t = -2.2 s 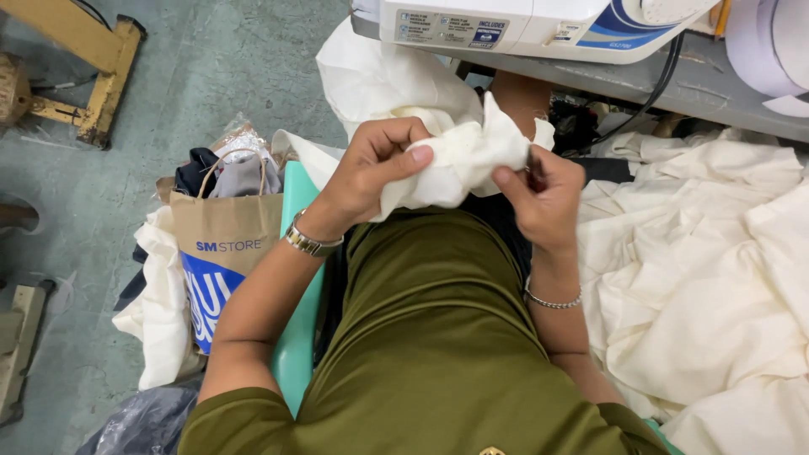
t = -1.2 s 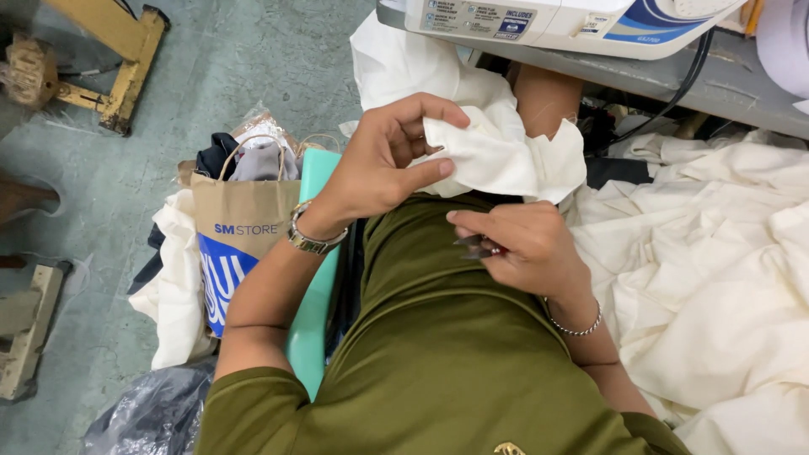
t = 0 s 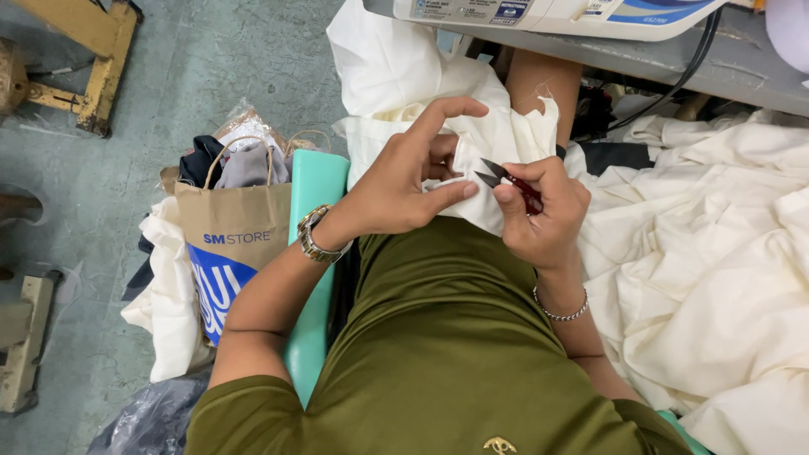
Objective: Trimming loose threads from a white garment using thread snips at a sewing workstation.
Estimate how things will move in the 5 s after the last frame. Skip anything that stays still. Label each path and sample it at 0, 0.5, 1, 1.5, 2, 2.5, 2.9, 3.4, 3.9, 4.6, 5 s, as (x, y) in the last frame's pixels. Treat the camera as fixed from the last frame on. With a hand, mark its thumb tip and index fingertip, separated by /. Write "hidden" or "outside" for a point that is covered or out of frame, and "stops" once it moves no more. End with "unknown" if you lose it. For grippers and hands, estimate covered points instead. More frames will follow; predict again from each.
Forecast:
red thread snips: (509, 183) (502, 185) (499, 195) (480, 216) (449, 239) (492, 201) (603, 171) (493, 186) (491, 185) (494, 188) (498, 183)
left hand: (475, 185)/(488, 118) (469, 199)/(487, 120) (473, 211)/(491, 128) (453, 172)/(465, 111) (441, 187)/(469, 132) (452, 216)/(491, 132) (455, 221)/(488, 127) (457, 223)/(491, 125) (455, 230)/(492, 141) (456, 229)/(498, 143) (454, 229)/(500, 140)
right hand: (501, 190)/(510, 175) (496, 191)/(503, 179) (485, 199)/(496, 185) (471, 211)/(465, 208) (431, 244)/(434, 219) (454, 197)/(475, 186) (577, 150)/(570, 163) (478, 186)/(488, 193) (476, 181)/(488, 194) (479, 184)/(489, 193) (488, 173)/(490, 189)

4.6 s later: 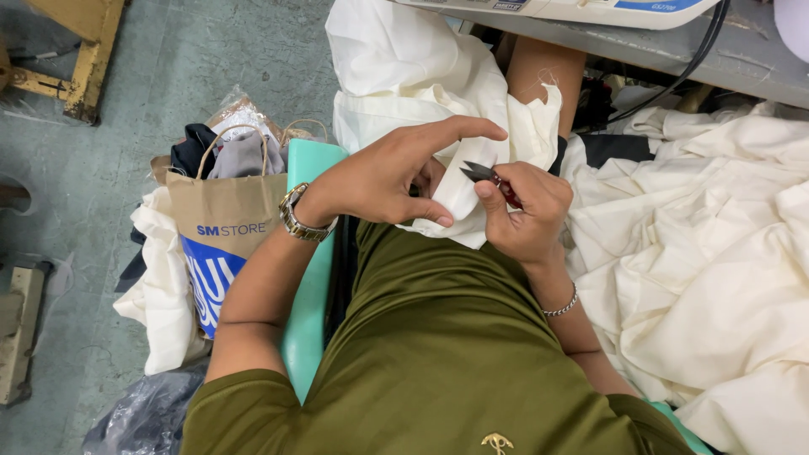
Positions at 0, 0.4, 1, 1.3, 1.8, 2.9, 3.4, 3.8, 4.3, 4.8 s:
red thread snips: (494, 181) (499, 175) (498, 173) (504, 175) (473, 219) (505, 185) (504, 182) (504, 190) (516, 175) (576, 168)
left hand: (456, 223)/(500, 134) (454, 222)/(502, 131) (453, 227)/(501, 137) (474, 231)/(500, 116) (452, 166)/(460, 131) (451, 224)/(500, 133) (447, 224)/(499, 130) (450, 226)/(500, 127) (457, 228)/(512, 124) (451, 222)/(505, 112)
right hand: (480, 176)/(489, 186) (488, 165)/(491, 181) (490, 161)/(491, 185) (481, 169)/(502, 186) (469, 212)/(462, 211) (490, 182)/(500, 186) (487, 185)/(499, 186) (487, 191)/(496, 193) (493, 158)/(505, 178) (560, 144)/(543, 158)

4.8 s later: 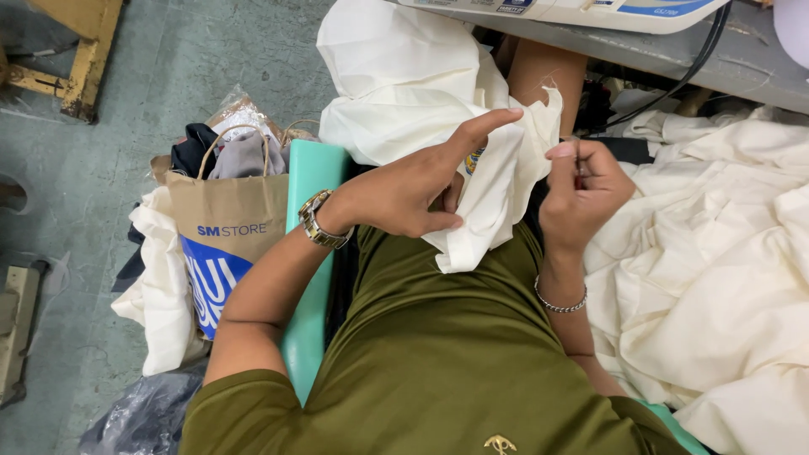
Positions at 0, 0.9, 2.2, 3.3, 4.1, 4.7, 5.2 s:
white garment: (442, 114) (446, 114) (460, 117) (441, 99) (464, 125) (469, 130) (470, 137)
red thread snips: (580, 171) (572, 166) (473, 214) (491, 197) (461, 224) (499, 184) (499, 188)
left hand: (454, 223)/(511, 113) (455, 216)/(504, 110) (445, 141)/(443, 102) (459, 211)/(485, 90) (466, 170)/(474, 108) (462, 185)/(479, 108) (464, 190)/(484, 115)
right hand: (564, 146)/(547, 160) (553, 143)/(547, 141) (448, 193)/(459, 199) (462, 197)/(484, 203) (442, 212)/(485, 229) (487, 188)/(494, 188) (486, 188)/(495, 192)

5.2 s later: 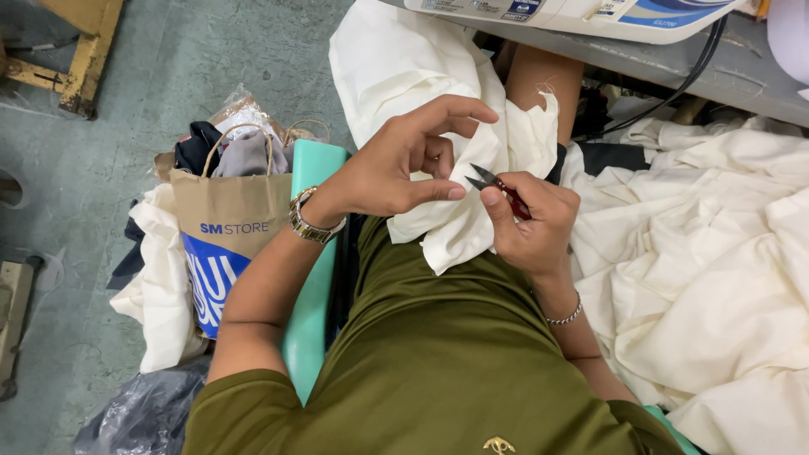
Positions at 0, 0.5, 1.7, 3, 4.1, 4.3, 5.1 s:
red thread snips: (501, 190) (495, 189) (489, 198) (504, 178) (602, 216) (545, 181) (554, 165)
left hand: (467, 192)/(488, 118) (473, 196)/(496, 124) (459, 174)/(481, 110) (463, 174)/(478, 134) (449, 154)/(461, 120) (447, 156)/(465, 123) (457, 168)/(472, 127)
right hand: (489, 190)/(496, 194) (484, 191)/(491, 195) (476, 198)/(478, 196) (487, 177)/(495, 176) (607, 224)/(581, 194) (523, 192)/(533, 167) (559, 176)/(538, 166)

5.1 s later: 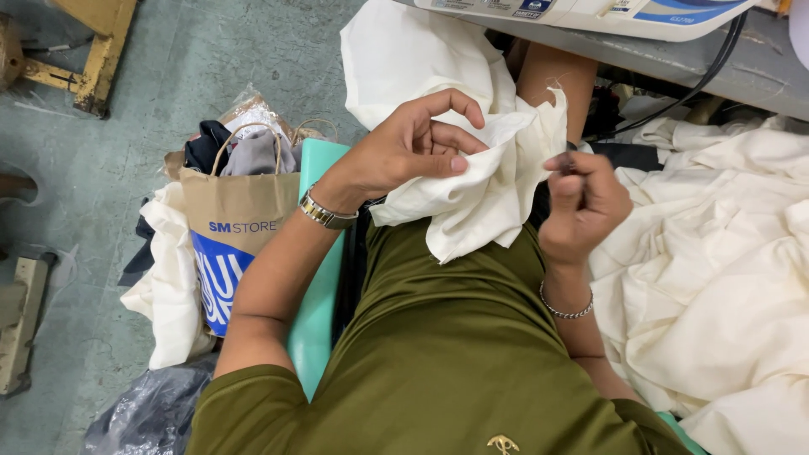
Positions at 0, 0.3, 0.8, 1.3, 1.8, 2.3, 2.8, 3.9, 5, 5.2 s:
white garment: (480, 133) (481, 125) (494, 91) (517, 127) (560, 130) (496, 105) (492, 104) (486, 103) stops
red thread snips: (565, 166) (538, 187) (485, 212) (528, 185) (525, 184) (522, 182) (554, 164) (506, 177) (507, 210) (502, 209)
left hand: (466, 168)/(481, 127) (476, 177)/(492, 130) (493, 172)/(526, 155) (549, 94)/(521, 106) (466, 167)/(463, 176) (464, 167)/(474, 177) (468, 161)/(479, 169) (462, 171)/(486, 165) (461, 201)/(484, 173) (461, 217)/(487, 178)
right hand: (570, 177)/(549, 167) (508, 177)/(515, 175) (475, 202)/(477, 210) (519, 184)/(516, 191) (788, 60)/(781, 40) (492, 172)/(496, 169) (562, 175)/(528, 176) (494, 184)/(494, 177) (500, 202)/(495, 208) (492, 201)/(493, 210)

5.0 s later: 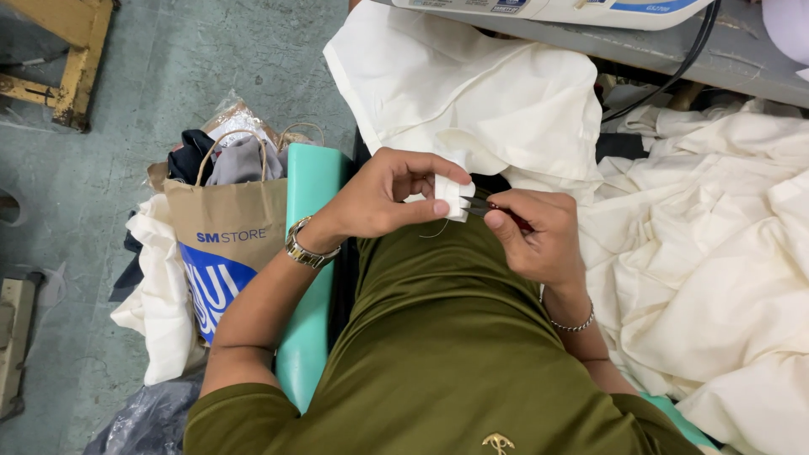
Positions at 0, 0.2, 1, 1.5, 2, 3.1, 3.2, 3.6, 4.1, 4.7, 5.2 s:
red thread snips: (496, 211) (490, 211) (474, 208) (510, 189) (483, 210) (487, 209) (505, 202) (503, 197) (563, 181) (497, 214) (497, 211)
left hand: (449, 205)/(470, 177) (450, 221)/(473, 181) (451, 225)/(471, 186) (444, 217)/(465, 172) (446, 217)/(466, 173) (448, 221)/(469, 175) (446, 222)/(468, 173) (448, 224)/(475, 146) (445, 206)/(465, 151) (452, 202)/(469, 155) (449, 198)/(471, 150)
right hand: (488, 204)/(484, 210) (480, 204)/(481, 212) (458, 201)/(461, 200) (511, 202)/(507, 187) (472, 205)/(480, 204) (479, 206)/(487, 204) (496, 206)/(499, 197) (490, 189)/(491, 196) (574, 189)/(546, 180) (489, 208)/(487, 209) (490, 204)/(487, 211)

